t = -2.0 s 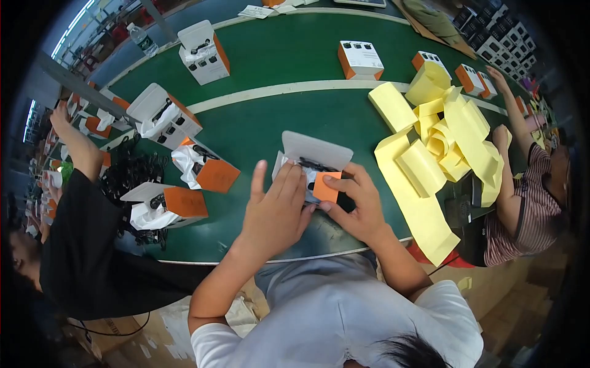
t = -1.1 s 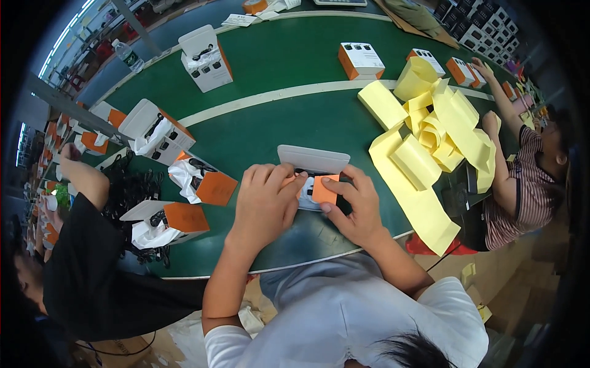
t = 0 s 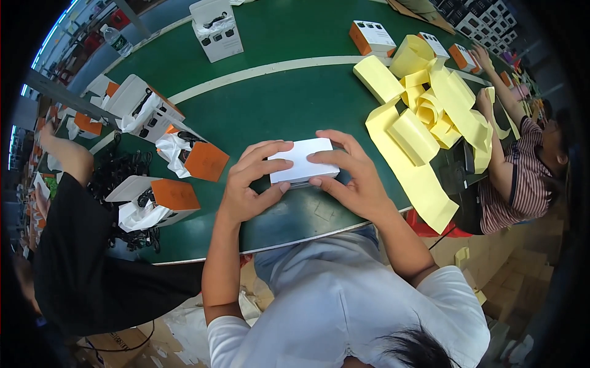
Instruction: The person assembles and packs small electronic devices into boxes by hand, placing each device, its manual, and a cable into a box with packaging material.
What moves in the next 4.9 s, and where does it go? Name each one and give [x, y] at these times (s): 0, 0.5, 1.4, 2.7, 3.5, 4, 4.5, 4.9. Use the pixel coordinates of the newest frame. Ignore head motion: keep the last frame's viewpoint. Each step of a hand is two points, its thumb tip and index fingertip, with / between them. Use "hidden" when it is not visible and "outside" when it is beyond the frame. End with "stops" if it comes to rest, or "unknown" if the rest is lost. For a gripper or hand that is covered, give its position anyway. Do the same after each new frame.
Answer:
white and orange product box: [301, 162] [300, 164] [300, 164] [304, 165] [346, 21] [362, 33] stops
white and orange product box: [218, 32] [218, 32] [218, 32] [218, 32] [218, 32] outside [284, 77] [290, 149]
left hand: [286, 187]/[291, 164] [288, 190]/[293, 172] [292, 185]/[295, 171] [305, 191]/[303, 179] [300, 179]/[295, 162] [293, 180]/[292, 170] [299, 178]/[296, 160] [300, 176]/[297, 146]
right hand: [316, 183]/[313, 160] [319, 183]/[311, 162] [329, 182]/[312, 164] [321, 192]/[329, 177] [358, 4]/[355, 4] [323, 26]/[321, 6] [316, 107]/[312, 73] [311, 182]/[324, 136]

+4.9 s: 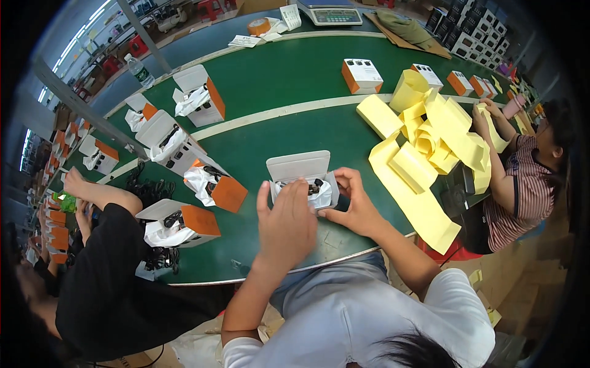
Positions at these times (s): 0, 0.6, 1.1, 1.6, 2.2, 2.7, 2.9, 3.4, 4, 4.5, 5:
white and orange product box: [302, 184] [300, 187] [299, 193] [303, 189] [303, 191] [298, 194] [301, 191] [304, 201] [302, 199] [303, 199] [341, 73]
left hand: [312, 208]/[309, 182] [292, 205]/[297, 182] [286, 207]/[289, 198] [295, 199]/[297, 191] [302, 204]/[306, 185] [273, 199]/[268, 189] [283, 191]/[265, 161] [289, 226]/[294, 201] [293, 224]/[298, 207] [306, 223]/[306, 213] [309, 203]/[307, 193]
right hand: [321, 214]/[332, 172] [321, 217]/[317, 184] [321, 211]/[318, 184] [322, 208]/[320, 184] [323, 210]/[327, 182] [321, 209]/[320, 186] [322, 198]/[328, 159] [321, 221]/[313, 192] [320, 219]/[312, 199] [322, 219]/[318, 204] [354, 57]/[354, 49]

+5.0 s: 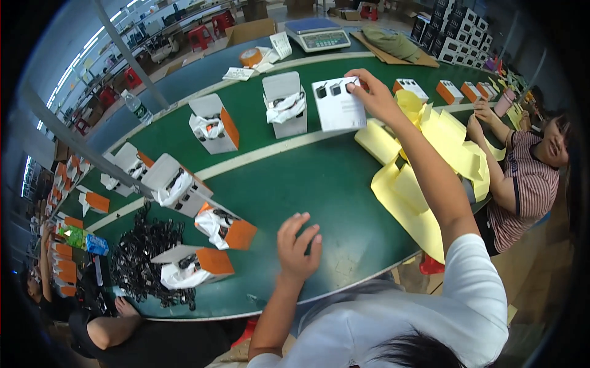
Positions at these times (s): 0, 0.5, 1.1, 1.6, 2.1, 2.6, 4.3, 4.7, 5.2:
white and orange product box: [338, 104] [382, 98] stops
white and orange product box: [286, 108] [286, 108] [307, 189] [318, 230] [314, 227] [317, 226] [315, 233] [314, 235] [287, 170]
left hand: [318, 236]/[315, 227] [315, 239]/[315, 233] [302, 227]/[293, 215] [323, 241]/[321, 228] [320, 230]/[317, 223] [294, 243]/[294, 233] [309, 254]/[312, 242] [323, 256]/[323, 246] [308, 253]/[305, 246]
right hand: [349, 86]/[349, 78] [332, 105]/[324, 76] [328, 203]/[321, 164] [334, 248]/[329, 207] [330, 251]/[336, 220] [337, 246]/[334, 226] [337, 248]/[329, 233] [334, 253]/[329, 237] [301, 172]/[298, 151]

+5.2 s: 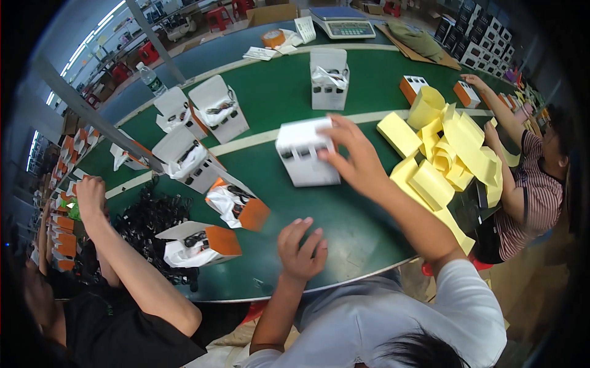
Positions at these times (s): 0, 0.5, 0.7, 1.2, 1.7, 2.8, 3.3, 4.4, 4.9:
white and orange product box: [309, 152] [280, 104] stops
white and orange product box: [329, 81] [329, 81] [329, 81] [337, 137] [362, 200] [351, 221] [344, 218] [338, 221] [355, 113]
left hand: [323, 240]/[321, 233] [320, 240]/[325, 233] [324, 239]/[330, 231] [337, 237]/[342, 225] [352, 236]/[354, 211] [334, 237]/[338, 220] [332, 239]/[337, 229] [341, 244]/[342, 236] [331, 216]/[319, 199]
right hand: [324, 155]/[323, 133] [299, 109]/[311, 92] [347, 97]/[372, 81] [336, 165]/[353, 135] [355, 235]/[366, 208] [362, 239]/[357, 216] [364, 234]/[354, 220] [356, 241]/[352, 221] [371, 111]/[371, 87]

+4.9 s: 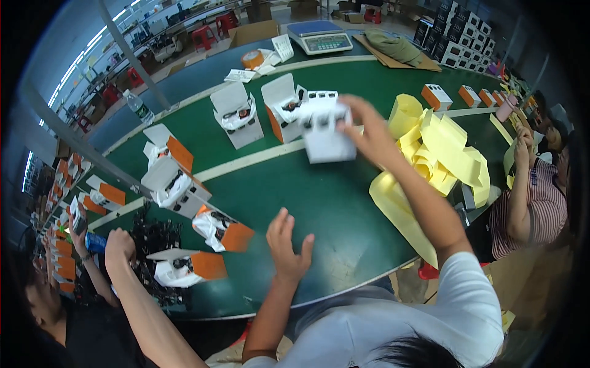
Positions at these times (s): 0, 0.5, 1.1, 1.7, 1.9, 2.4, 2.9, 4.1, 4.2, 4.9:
white and orange product box: [327, 132] [428, 122] stops
white and orange product box: [284, 109] [284, 109] [293, 104] [305, 177] [319, 239] [325, 232] [328, 234] [331, 234] [332, 232] [327, 233]
white and orange product box: [237, 117] [237, 117] [255, 114] [223, 170] stops
left hand: [309, 234]/[295, 219] [305, 237]/[302, 225] [266, 130]/[236, 117] [252, 196]/[224, 198] [313, 267]/[282, 263] [325, 244]/[327, 231] [333, 257]/[333, 241] [326, 240]/[329, 230] [325, 236]/[328, 226] [315, 260]/[319, 249]
right hand: [342, 128]/[340, 104] [363, 96]/[361, 72] [321, 114]/[309, 93] [324, 201]/[316, 153] [339, 248]/[335, 208] [340, 255]/[347, 227] [346, 257]/[350, 219] [346, 254]/[351, 223] [346, 254]/[351, 224] [345, 256]/[344, 230]

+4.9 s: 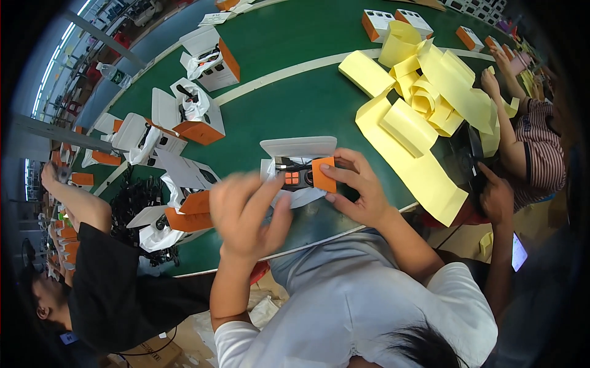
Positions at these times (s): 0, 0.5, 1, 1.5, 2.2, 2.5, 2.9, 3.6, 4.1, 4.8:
white and orange product box: [299, 172] [300, 170] [300, 167] [297, 170] [300, 180] [301, 182] [298, 179] [296, 181] [293, 162] [236, 61]
left hand: [285, 204]/[287, 191] [312, 206]/[305, 174] [306, 203]/[292, 170] [253, 213]/[238, 192] [282, 182]/[290, 176] [288, 205]/[292, 183] [289, 198]/[291, 183] [295, 205]/[295, 195] [286, 197]/[259, 177] [282, 198]/[279, 189]
right hand: [328, 198]/[323, 168] [327, 201]/[322, 172] [324, 197]/[322, 167] [323, 199]/[319, 172] [325, 203]/[315, 170] [322, 201]/[314, 175] [318, 196]/[315, 174] [318, 204]/[308, 187] [318, 183]/[308, 162] [286, 47]/[304, 30]

